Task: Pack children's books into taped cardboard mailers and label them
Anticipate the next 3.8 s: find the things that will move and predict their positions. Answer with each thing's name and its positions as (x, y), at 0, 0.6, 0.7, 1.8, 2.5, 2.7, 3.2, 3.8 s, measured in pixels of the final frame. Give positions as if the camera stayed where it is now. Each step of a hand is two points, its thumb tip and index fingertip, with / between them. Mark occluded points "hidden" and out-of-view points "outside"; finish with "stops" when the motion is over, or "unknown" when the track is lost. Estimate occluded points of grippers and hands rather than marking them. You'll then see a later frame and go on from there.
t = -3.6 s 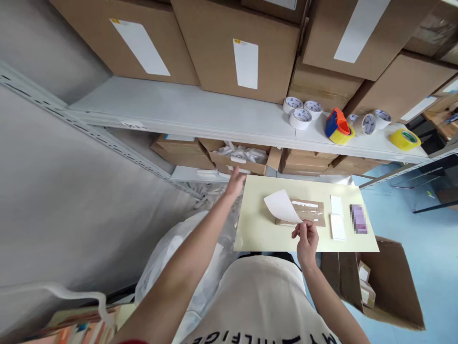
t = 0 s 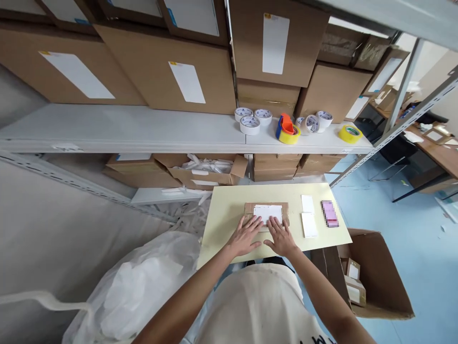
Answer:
white shipping label: (268, 214) (268, 213) (269, 212) (382, 273) hidden hidden hidden hidden
taped cardboard mailer: (266, 215) (267, 216) (268, 215) (389, 271) (393, 257) (393, 257) hidden hidden
left hand: (259, 242)/(264, 224) (253, 215)/(247, 204) (254, 217)/(246, 205) (375, 261)/(362, 240) (360, 252)/(357, 246) (347, 246)/(343, 241) (277, 281)/(273, 272) outside
right hand: (267, 239)/(267, 221) (278, 218)/(281, 209) (280, 219)/(281, 210) (402, 297)/(407, 296) (389, 287)/(387, 279) (376, 269)/(373, 261) (303, 274)/(298, 265) outside/(201, 321)

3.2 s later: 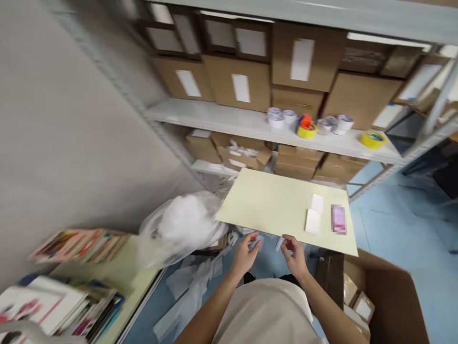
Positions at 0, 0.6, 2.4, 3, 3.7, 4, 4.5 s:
small pink children's book: (59, 245) (59, 245) (59, 252) (83, 251) (116, 231) (154, 240) (218, 216)
left hand: (260, 239)/(260, 234) (165, 278)/(168, 275) outside/(44, 249) (40, 263)/(66, 258) (45, 266)/(39, 268) (107, 245)/(116, 239) (194, 225)/(198, 225)
right hand: (282, 242)/(281, 237) (197, 250)/(202, 240) (72, 252)/(81, 241) (91, 247)/(98, 243) (107, 222)/(123, 212) (144, 225)/(157, 216) (223, 202)/(232, 199)

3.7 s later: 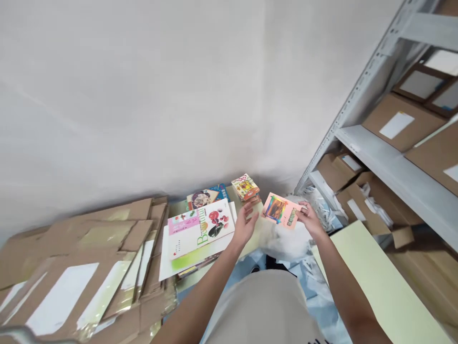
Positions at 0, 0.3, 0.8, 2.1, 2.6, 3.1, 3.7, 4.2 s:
small pink children's book: (281, 210) (302, 249) (369, 294) outside outside outside outside outside
left hand: (258, 211)/(251, 204) (288, 231)/(288, 225) (348, 284)/(341, 279) (432, 321)/(413, 310) (435, 320)/(422, 319) (435, 331)/(417, 322) outside/(427, 334) (449, 331)/(431, 328)
right hand: (295, 212)/(298, 205) (320, 245)/(320, 237) (399, 303)/(391, 293) outside outside outside outside outside

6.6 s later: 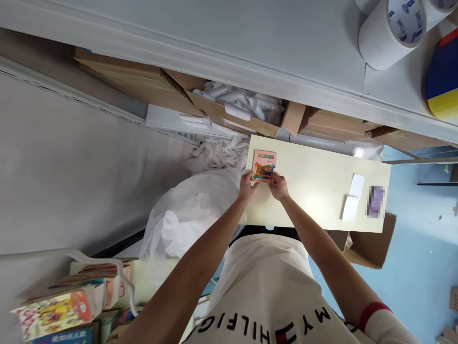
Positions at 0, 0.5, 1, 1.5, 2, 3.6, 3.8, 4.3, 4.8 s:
orange and blue tape dispenser with yellow tape: (444, 76) (444, 76) (444, 76) (444, 76) outside (335, 187) (336, 191) stops
left hand: (256, 183)/(256, 173) (255, 181)/(256, 170) (258, 189)/(255, 180) (415, 124)/(421, 95) outside (332, 196)/(319, 186) (327, 202)/(315, 193) (292, 249)/(285, 241) (224, 317)/(223, 303)
right hand: (271, 184)/(269, 174) (269, 184)/(271, 168) (289, 198)/(293, 187) (447, 116)/(456, 101) outside (332, 199)/(336, 188) (338, 205)/(342, 194) (313, 227)/(310, 217) (261, 264)/(257, 250)

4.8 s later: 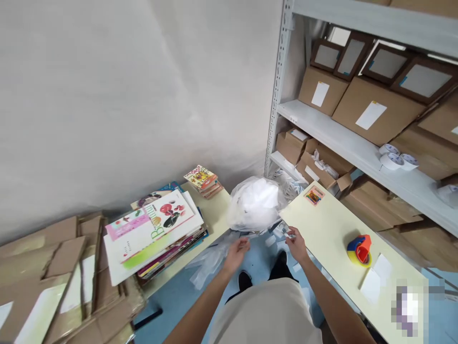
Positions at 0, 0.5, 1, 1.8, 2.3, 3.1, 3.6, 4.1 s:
white foam wrapping sheet: hidden hidden (261, 192) (243, 178) (263, 187) (291, 213) (307, 228) (309, 220)
left hand: (251, 239)/(249, 238) (266, 209)/(265, 206) (256, 198)/(255, 190) (218, 174)/(216, 177) (233, 172)/(247, 172) (265, 181)/(264, 181) (281, 198)/(274, 199) (286, 197)/(282, 201)
right hand: (287, 234)/(288, 226) (275, 205)/(276, 196) (269, 196)/(269, 194) (267, 189)/(269, 189) (297, 186)/(302, 189) (353, 231)/(356, 235) (351, 255)/(352, 256) (346, 245)/(351, 236)

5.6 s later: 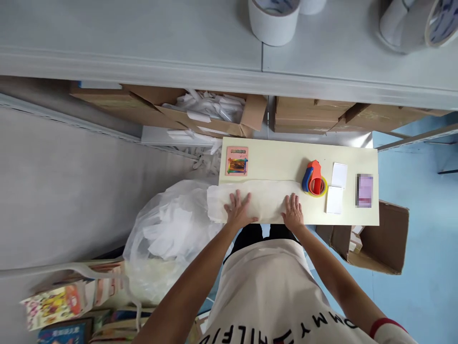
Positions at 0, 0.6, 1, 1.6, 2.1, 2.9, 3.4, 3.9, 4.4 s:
small pink children's book: (237, 161) (236, 161) (235, 159) (280, 197) (280, 200) (280, 200) (290, 202) (271, 204) (275, 202)
left hand: (258, 219)/(249, 194) (231, 172)/(231, 168) (230, 168)/(232, 163) (268, 204)/(270, 194) (273, 210)/(273, 197) (275, 214)/(278, 199) (292, 212)/(294, 211) (257, 202)/(262, 203) (270, 202)/(271, 204)
right hand: (283, 213)/(286, 197) (244, 170)/(249, 166) (244, 173)/(246, 165) (289, 206)/(284, 203) (288, 208)/(281, 204) (285, 205)/(288, 204) (291, 213)/(294, 208) (270, 204)/(268, 203) (280, 210)/(285, 201)

